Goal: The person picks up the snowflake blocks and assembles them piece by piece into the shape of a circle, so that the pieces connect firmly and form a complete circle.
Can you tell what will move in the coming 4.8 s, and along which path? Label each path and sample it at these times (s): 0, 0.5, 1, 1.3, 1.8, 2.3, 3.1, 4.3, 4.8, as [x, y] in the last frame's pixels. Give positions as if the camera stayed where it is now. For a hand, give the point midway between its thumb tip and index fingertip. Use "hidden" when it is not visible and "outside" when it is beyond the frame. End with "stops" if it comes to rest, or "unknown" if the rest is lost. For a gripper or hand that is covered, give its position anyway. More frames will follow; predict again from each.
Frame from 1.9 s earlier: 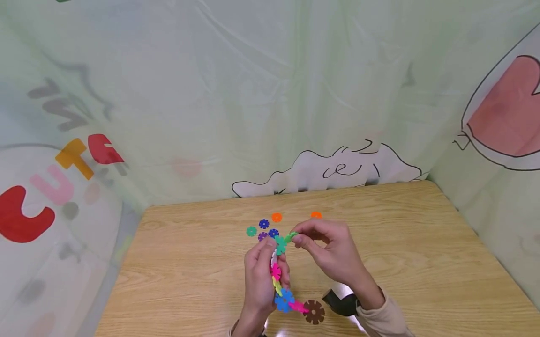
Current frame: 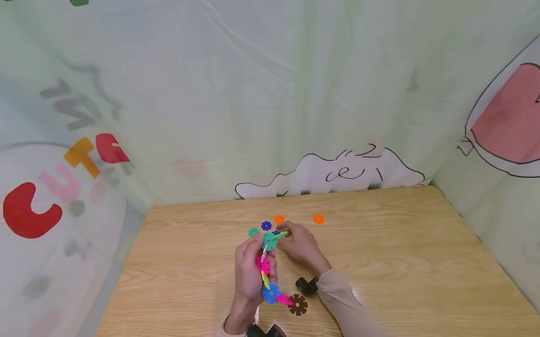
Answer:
multicolored snowflake block chain: [264, 269] [265, 270] [263, 270] [266, 273] [264, 270] [260, 261] [259, 263] [280, 285] [276, 286]
dark blue snowflake block: [276, 233] [285, 245] [305, 227] [309, 230] [303, 236] [303, 237] [301, 241] [298, 237] [297, 243]
left hand: [279, 243] [281, 244] [281, 246] [283, 247] [280, 244] [271, 238] [264, 238] [292, 255] [291, 257]
right hand: [291, 235] [298, 246] [319, 225] [326, 229] [321, 233] [322, 234] [320, 237] [315, 232] [313, 239]

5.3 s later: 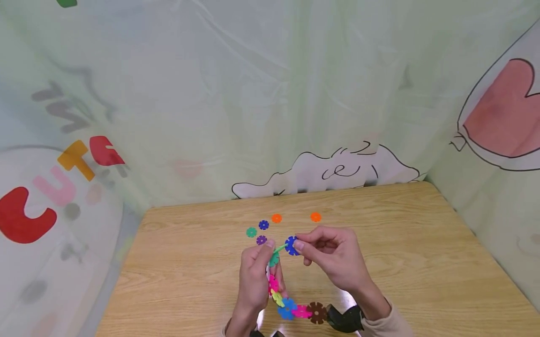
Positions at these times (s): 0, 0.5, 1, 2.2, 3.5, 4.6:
multicolored snowflake block chain: [273, 286] [272, 289] [268, 294] [277, 306] [260, 278] [257, 283]
dark blue snowflake block: [293, 245] [299, 247] [296, 252] [299, 261] [270, 230] [263, 235]
purple snowflake block: [262, 240] [262, 240] [262, 240] [262, 240] [262, 240] [285, 246]
left hand: [288, 257] [291, 262] [288, 266] [291, 282] [271, 247] [268, 238]
right hand: [310, 244] [313, 243] [310, 246] [318, 255] [296, 230] [300, 245]

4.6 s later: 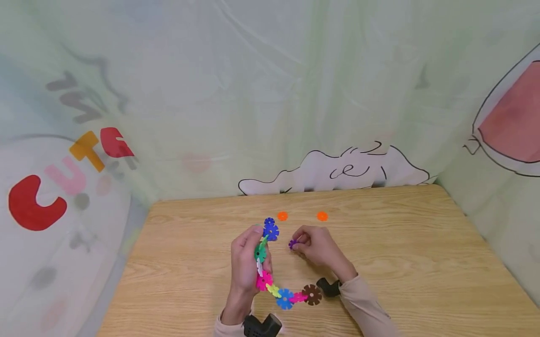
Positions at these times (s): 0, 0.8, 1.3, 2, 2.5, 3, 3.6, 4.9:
multicolored snowflake block chain: [264, 280] [270, 284] [268, 287] [268, 290] [270, 292] [271, 293] [271, 294] [242, 280]
dark blue snowflake block: [271, 232] [279, 237] [279, 239] [281, 242] [283, 243] [285, 245] [283, 245] [248, 229]
purple snowflake block: [293, 244] [295, 235] [297, 240] [298, 241] [300, 242] [302, 244] [298, 246] [258, 224]
left hand: [276, 235] [287, 236] [288, 238] [290, 241] [292, 242] [294, 243] [294, 243] [256, 229]
right hand: [306, 243] [307, 239] [308, 242] [309, 242] [310, 244] [309, 245] [308, 248] [268, 239]

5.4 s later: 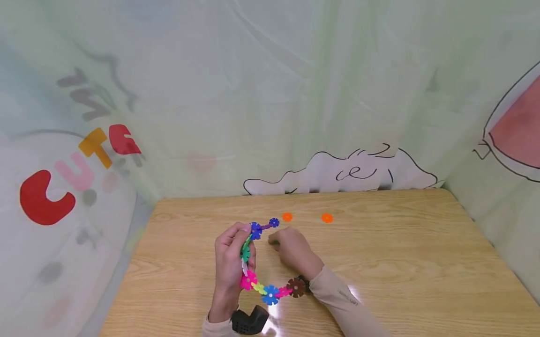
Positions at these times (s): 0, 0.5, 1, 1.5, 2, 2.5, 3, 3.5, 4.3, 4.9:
dark blue snowflake block: [256, 230] [264, 235] [253, 229] [256, 231] [271, 238] [270, 238] [272, 240] stops
purple snowflake block: [266, 227] [275, 231] [263, 224] [266, 226] [283, 238] [282, 238] [285, 241] [287, 244] [285, 241] [289, 243]
mint green snowflake block: hidden [302, 254] [306, 249] [310, 286] [313, 308] [311, 305] [314, 245] [305, 249] [301, 252] [303, 243]
left hand: [264, 231] [272, 235] [262, 232] [264, 231] [279, 238] [280, 238] [281, 242] [282, 243] [279, 240] [285, 242]
right hand: [283, 244] [311, 256] [314, 244] [310, 284] [313, 301] [310, 297] [325, 244] [317, 247] [313, 250] [316, 240]

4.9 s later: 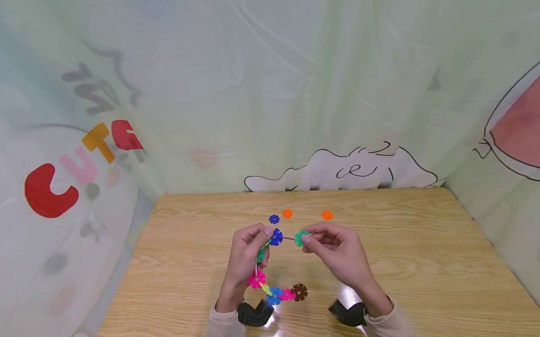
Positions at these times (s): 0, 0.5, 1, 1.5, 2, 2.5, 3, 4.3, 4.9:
multicolored snowflake block chain: [256, 279] [259, 280] [262, 282] [265, 283] [263, 285] [253, 276] [251, 275] [265, 269] [281, 276]
dark blue snowflake block: [276, 237] [275, 236] [279, 238] [283, 237] [281, 240] [267, 232] [264, 231] [264, 224] [265, 237]
purple snowflake block: [289, 239] [288, 237] [290, 238] [294, 238] [292, 242] [278, 231] [274, 229] [272, 218] [275, 229]
mint green snowflake block: [302, 239] [303, 238] [304, 241] [307, 240] [303, 246] [290, 233] [287, 231] [284, 216] [284, 223]
dark blue snowflake block: [274, 219] [274, 219] [274, 219] [274, 219] [274, 219] [274, 219] [275, 219] [304, 228] [305, 228]
left hand: [285, 238] [284, 237] [287, 238] [292, 237] [291, 240] [277, 231] [273, 229] [273, 222] [277, 227]
right hand: [315, 236] [316, 235] [317, 238] [320, 237] [317, 242] [328, 215] [282, 220] [311, 230] [315, 233]

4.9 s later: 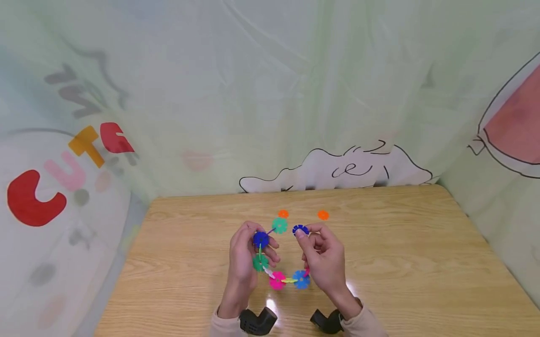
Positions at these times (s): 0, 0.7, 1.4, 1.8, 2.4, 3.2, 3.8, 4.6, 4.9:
multicolored snowflake block chain: [277, 280] [282, 287] [285, 294] [284, 299] [286, 300] [269, 290] [269, 290] [276, 289] [277, 289]
dark blue snowflake block: [261, 240] [264, 248] [272, 255] [275, 258] [275, 259] [255, 249] stops
purple snowflake block: [270, 231] hidden hidden hidden hidden [260, 240] hidden hidden hidden
mint green snowflake block: [279, 226] [277, 229] [286, 236] [289, 241] [288, 242] [268, 233] stops
dark blue snowflake block: [300, 230] [299, 230] [301, 239] [300, 244] [299, 245] [280, 236] stops
orange snowflake block: [284, 214] [284, 214] [284, 214] [284, 214] [284, 214] [284, 214] [287, 226] [302, 234] [300, 239]
left hand: [272, 230] [284, 233] [295, 238] [299, 240] [298, 242] [279, 232] [279, 234] stops
right hand: [311, 234] [311, 236] [312, 242] [314, 246] [311, 246] [302, 212] [302, 226] [315, 231] [312, 236]

